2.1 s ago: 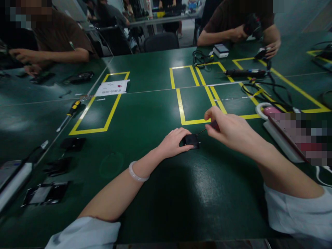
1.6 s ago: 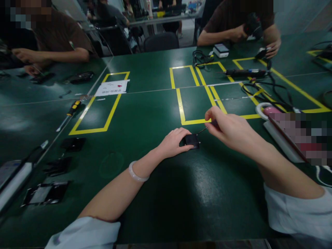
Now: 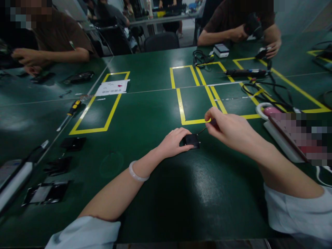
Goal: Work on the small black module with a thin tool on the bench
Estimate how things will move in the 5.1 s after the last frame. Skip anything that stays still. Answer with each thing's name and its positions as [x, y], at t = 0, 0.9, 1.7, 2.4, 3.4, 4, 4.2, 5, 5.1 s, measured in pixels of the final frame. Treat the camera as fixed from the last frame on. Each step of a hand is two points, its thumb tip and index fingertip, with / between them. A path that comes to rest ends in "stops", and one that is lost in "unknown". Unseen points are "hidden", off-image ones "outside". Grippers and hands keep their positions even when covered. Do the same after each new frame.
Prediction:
right hand: [208, 125]/[206, 120] [202, 122]/[205, 122] [203, 120]/[201, 116] [204, 119]/[203, 116] [202, 119]/[205, 119] [204, 119]/[204, 117] [203, 119]/[206, 119] stops

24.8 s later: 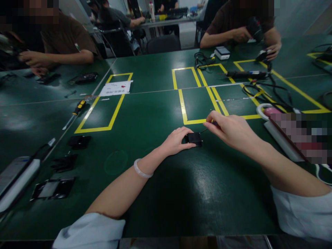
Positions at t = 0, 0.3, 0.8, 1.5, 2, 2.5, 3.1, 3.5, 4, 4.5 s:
right hand: [205, 125]/[208, 123] [208, 125]/[206, 121] [209, 124]/[209, 122] [207, 125]/[209, 121] [207, 117]/[207, 116] [203, 117]/[206, 118] [205, 117]/[208, 117] [203, 120]/[204, 117] [205, 120]/[204, 116] [206, 119]/[206, 116]

